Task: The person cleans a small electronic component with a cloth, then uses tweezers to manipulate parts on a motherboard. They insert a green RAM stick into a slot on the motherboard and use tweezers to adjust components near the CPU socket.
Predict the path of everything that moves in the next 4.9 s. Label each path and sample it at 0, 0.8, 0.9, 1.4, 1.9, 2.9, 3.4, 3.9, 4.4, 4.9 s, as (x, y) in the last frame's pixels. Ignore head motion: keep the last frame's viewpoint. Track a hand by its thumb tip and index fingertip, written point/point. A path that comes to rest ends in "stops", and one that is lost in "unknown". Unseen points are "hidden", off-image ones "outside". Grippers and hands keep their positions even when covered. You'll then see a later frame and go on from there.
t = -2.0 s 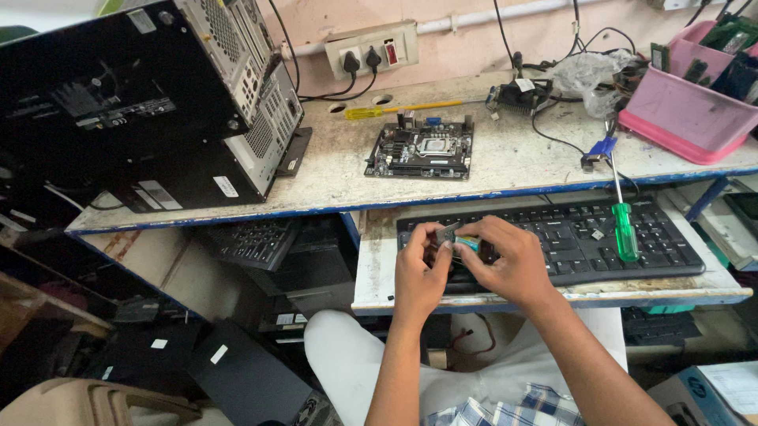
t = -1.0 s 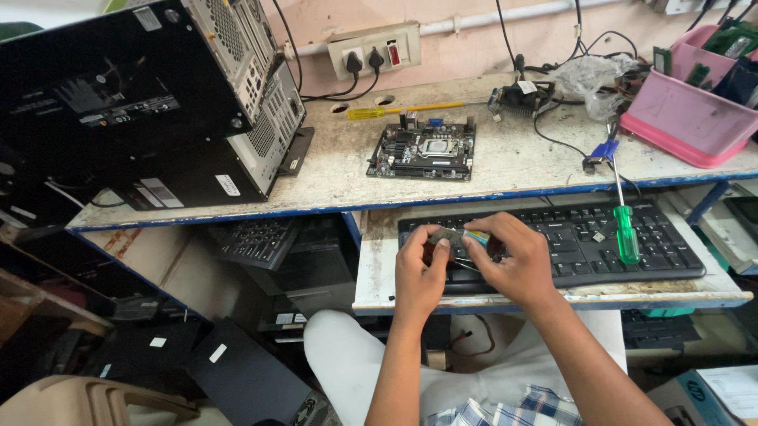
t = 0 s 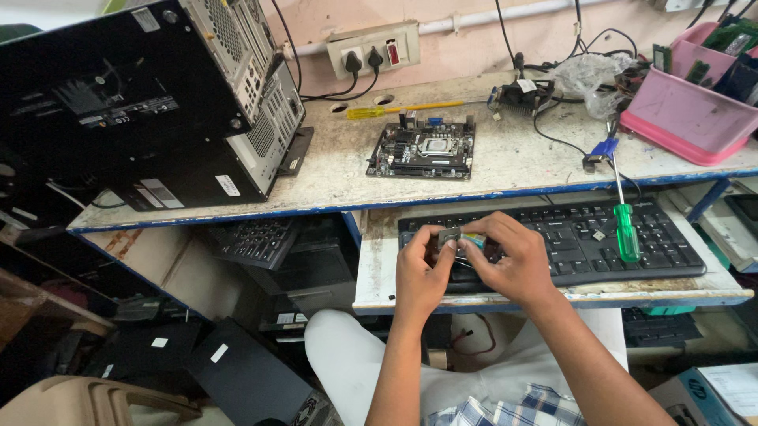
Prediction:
left hand: (455, 243)/(452, 241) (455, 246)/(450, 239) (454, 245)/(449, 239) (448, 241)/(447, 236) (456, 245)/(452, 238) (451, 240)/(455, 246) (445, 238)/(453, 244) (444, 239)/(453, 244) (442, 238)/(450, 244) (436, 236)/(438, 224)
right hand: (465, 242)/(467, 228) (468, 240)/(471, 226) (468, 241)/(469, 228) (461, 252)/(462, 240) (470, 235)/(473, 223) (469, 240)/(467, 223) (459, 256)/(461, 222) stops

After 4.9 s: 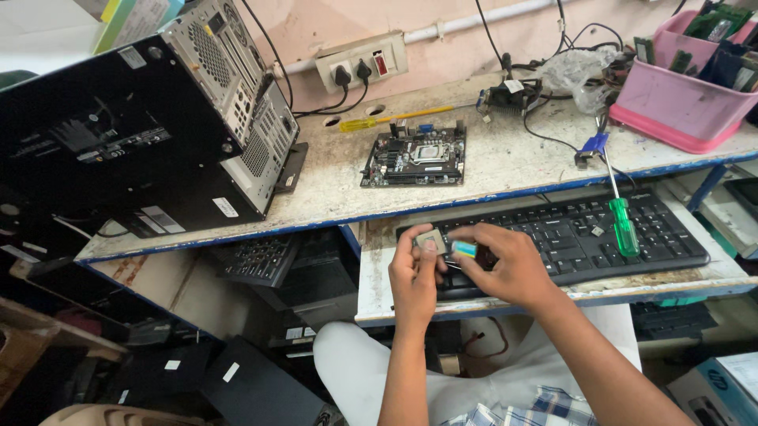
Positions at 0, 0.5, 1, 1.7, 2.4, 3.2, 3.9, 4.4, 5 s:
square CPU chip: (431, 243) (428, 241) (431, 245) (424, 242) (419, 241) (470, 231) (470, 222) (462, 227) (320, 381)
small blue and yellow eraser: (464, 248) (481, 227) (478, 231) (470, 236) stops
left hand: (432, 242)/(434, 229) (429, 243)/(400, 212) (432, 244)/(400, 214) (425, 247)/(390, 215) (423, 243)/(382, 218) (444, 247)/(426, 218) (403, 168)/(400, 156) (414, 182)/(413, 179) (410, 178)/(407, 179)
right hand: (457, 258)/(454, 234) (469, 234)/(474, 198) (472, 239)/(471, 221) (466, 250)/(469, 232) (464, 250)/(470, 228) (480, 232)/(478, 228) (479, 231)/(481, 222) (473, 234)/(475, 224) (356, 358)/(344, 352)

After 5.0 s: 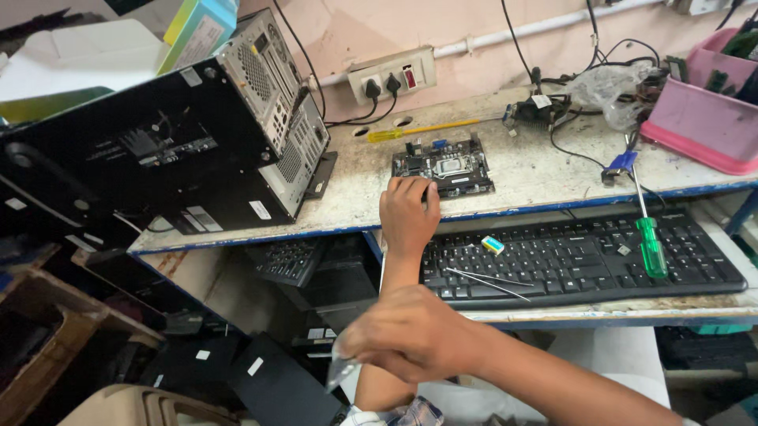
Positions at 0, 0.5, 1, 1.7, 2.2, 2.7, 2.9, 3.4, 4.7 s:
square CPU chip: (339, 372) (330, 276) (334, 280) (298, 312) hidden hidden hidden hidden hidden
left hand: (433, 186)/(431, 186) (442, 190)/(436, 189) (446, 187)/(436, 187) (447, 189)/(437, 188) (420, 186)/(416, 182) (409, 195)/(409, 193) (416, 196)/(411, 193) (412, 196)/(409, 192) (408, 195)/(406, 189)
right hand: (373, 352)/(363, 345) (343, 275)/(342, 266) (347, 277)/(346, 268) (345, 281)/(347, 271) (474, 160)/(481, 156) (482, 171)/(492, 172) (485, 178)/(488, 173) (491, 179)/(484, 171) (499, 176)/(494, 172)

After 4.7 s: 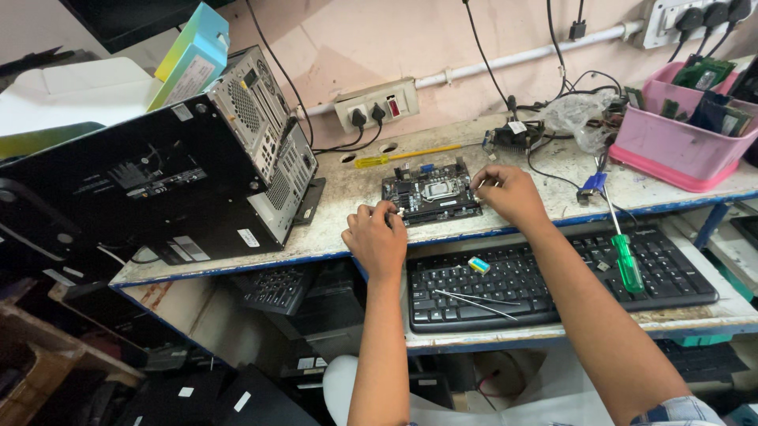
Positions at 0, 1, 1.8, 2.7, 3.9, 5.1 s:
left hand: (394, 215)/(392, 209) (419, 212)/(400, 211) (412, 212)/(397, 203) (403, 212)/(398, 213) stops
right hand: (480, 192)/(475, 188) (465, 199)/(480, 185) (462, 198)/(472, 191) (466, 192)/(476, 190) stops

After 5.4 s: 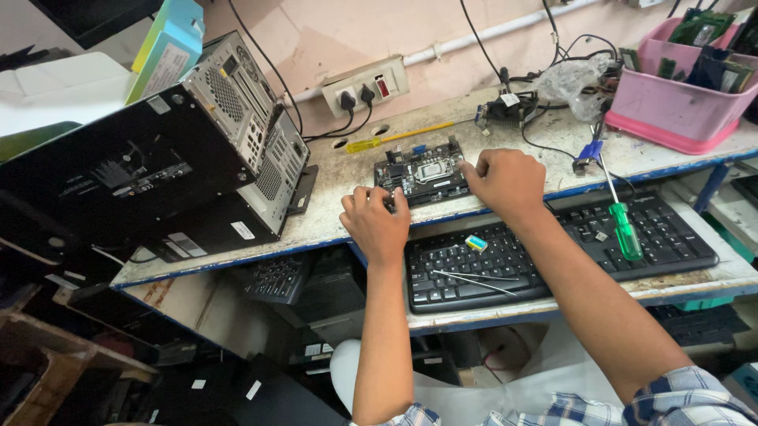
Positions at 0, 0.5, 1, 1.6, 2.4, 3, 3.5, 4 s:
left hand: (398, 192)/(388, 199) (403, 192)/(390, 199) (395, 193)/(383, 193) (406, 195)/(399, 185) (394, 196)/(388, 193) stops
right hand: (461, 167)/(482, 176) (449, 175)/(471, 179) (458, 171)/(475, 177) (420, 212)/(420, 180) (459, 180)/(464, 177) (455, 179)/(461, 175) (457, 175)/(462, 171) (462, 173)/(465, 168)

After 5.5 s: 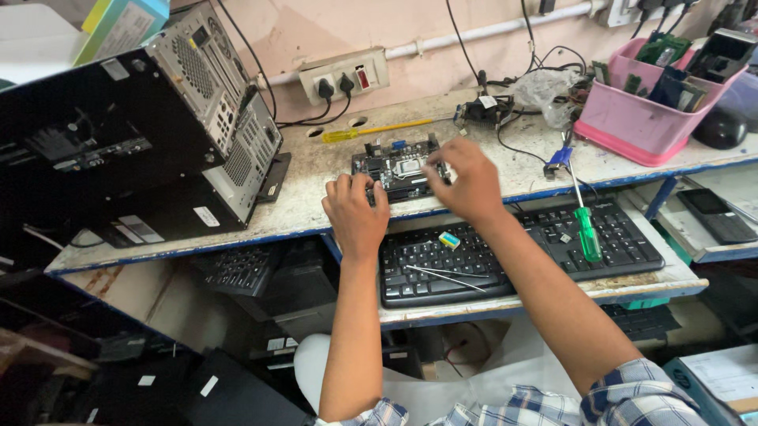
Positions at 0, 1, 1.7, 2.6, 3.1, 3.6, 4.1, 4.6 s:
green RAM stick: hidden hidden (403, 185) (404, 170) (404, 177) (402, 177) (403, 178) (404, 168)
left hand: (378, 186)/(371, 186) (383, 185)/(376, 186) (394, 182)/(390, 184) (367, 178)/(369, 172) (366, 184)/(364, 173) (369, 185)/(368, 176) (364, 189)/(367, 177) (362, 191)/(365, 178)
right hand: (426, 170)/(433, 164) (542, 90)/(553, 49) (410, 180)/(399, 159) (430, 165)/(426, 150) (434, 168)/(430, 157) (434, 169)/(432, 160) (436, 168)/(432, 159) (440, 160)/(438, 153)

